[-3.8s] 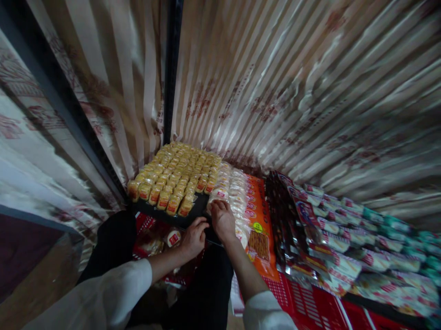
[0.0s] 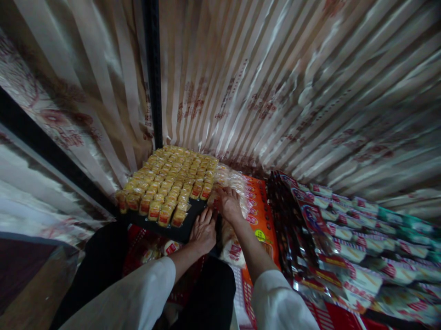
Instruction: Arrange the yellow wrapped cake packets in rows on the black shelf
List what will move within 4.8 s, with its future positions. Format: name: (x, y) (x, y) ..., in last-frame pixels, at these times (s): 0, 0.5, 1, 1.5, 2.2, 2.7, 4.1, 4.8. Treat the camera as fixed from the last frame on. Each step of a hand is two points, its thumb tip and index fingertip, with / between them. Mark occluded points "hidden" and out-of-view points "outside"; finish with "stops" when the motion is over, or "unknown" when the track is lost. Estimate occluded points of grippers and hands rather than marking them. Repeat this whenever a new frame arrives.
round white cake packet with red label: (216, 197) (216, 197) (217, 197) (218, 198) (218, 200) (224, 193) (261, 214) (261, 214)
left hand: (212, 230)/(216, 213) (212, 230)/(216, 214) (213, 229)/(217, 213) (212, 230)/(216, 214) (212, 230)/(217, 214) (211, 230)/(217, 217) (206, 219)/(212, 206) (208, 211)/(207, 198)
right hand: (219, 201)/(217, 190) (219, 201)/(218, 189) (217, 201)/(219, 184) (217, 203)/(219, 184) (220, 197)/(222, 183) (225, 191)/(234, 177) (215, 199)/(217, 189) (208, 194)/(211, 187)

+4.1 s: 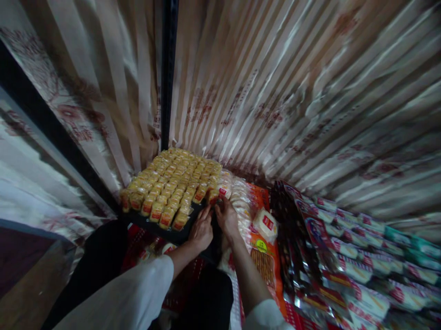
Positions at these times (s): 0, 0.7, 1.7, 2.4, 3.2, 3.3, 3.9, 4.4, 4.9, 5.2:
yellow wrapped cake packet: hidden hidden hidden hidden hidden hidden (171, 269) (173, 265) (195, 256) (211, 222)
left hand: (207, 225)/(213, 211) (210, 217)/(209, 203) (210, 216)/(208, 203) (162, 272)/(170, 269) (161, 273)/(168, 263) (162, 274)/(169, 265) (158, 290)/(172, 286) (162, 276)/(167, 260) (186, 270)/(201, 254) (199, 261)/(205, 238)
right hand: (217, 205)/(220, 195) (211, 199)/(214, 192) (208, 200)/(210, 194) (170, 265)/(170, 256) (173, 261)/(171, 260) (173, 261)/(171, 260) (176, 272)/(178, 271) (178, 281)/(182, 276) (191, 274)/(196, 250) (206, 231)/(209, 224)

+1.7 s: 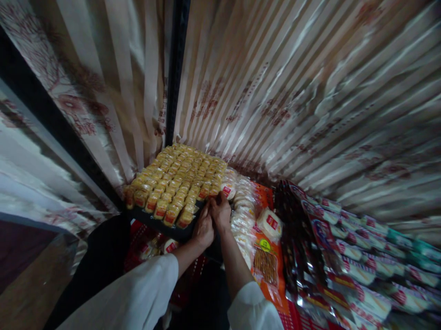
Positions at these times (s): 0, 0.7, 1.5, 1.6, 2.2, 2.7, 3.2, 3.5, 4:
yellow wrapped cake packet: hidden hidden hidden hidden (174, 268) (178, 266) (201, 259) (217, 223) (206, 197)
left hand: (215, 215)/(213, 201) (165, 268)/(173, 265) (165, 268)/(171, 258) (165, 270)/(172, 260) (163, 287)/(177, 283) (169, 275)/(173, 259) (193, 270)/(209, 255) (207, 262)/(213, 239) unknown
right hand: (214, 198)/(216, 192) (175, 262)/(174, 253) (176, 257)/(174, 255) (176, 257)/(174, 256) (181, 270)/(183, 268) (185, 280)/(188, 274) (198, 274)/(202, 250) (213, 231)/(215, 223) (202, 205)/(207, 199)

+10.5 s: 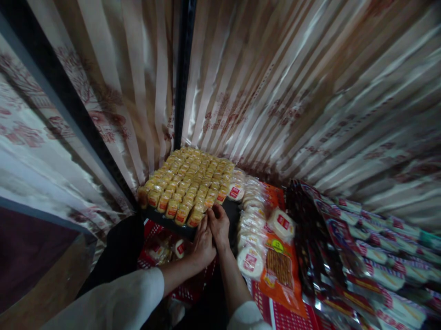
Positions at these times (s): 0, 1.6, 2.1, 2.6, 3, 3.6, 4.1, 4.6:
yellow wrapped cake packet: hidden hidden hidden (187, 258) (190, 257) (210, 249) (212, 213) (208, 210)

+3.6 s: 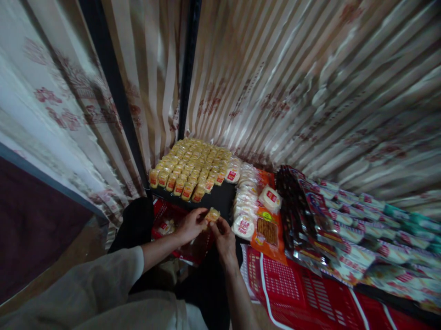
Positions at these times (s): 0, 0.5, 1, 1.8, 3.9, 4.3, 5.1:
yellow wrapped cake packet: (212, 216) (213, 192) (210, 189) stops
left hand: (205, 222)/(208, 212) (207, 215)/(212, 206) (210, 209)/(207, 198) (210, 203)/(207, 194) (203, 219)/(205, 220) unknown
right hand: (212, 223)/(213, 216) (215, 196)/(217, 191) (211, 192)/(214, 187) (210, 190)/(212, 188) (200, 226)/(199, 226) (199, 230)/(199, 224) (206, 227)/(209, 217)

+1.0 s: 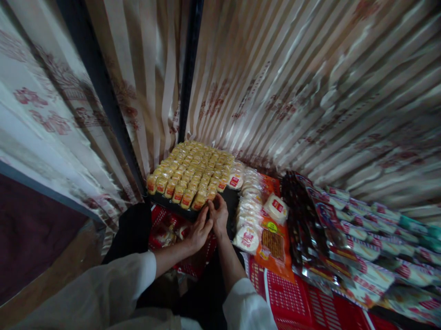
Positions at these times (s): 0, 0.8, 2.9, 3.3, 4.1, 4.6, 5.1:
yellow wrapped cake packet: hidden hidden hidden hidden (200, 238) (218, 226) (229, 196)
left hand: (210, 220)/(208, 207) (211, 213)/(207, 202) (202, 227)/(205, 228) unknown
right hand: (212, 201)/(215, 194) (211, 198)/(212, 195) (200, 234)/(198, 234) (198, 239)/(198, 232) (206, 240)/(210, 227) (216, 234)/(217, 227) (230, 201)/(228, 197)

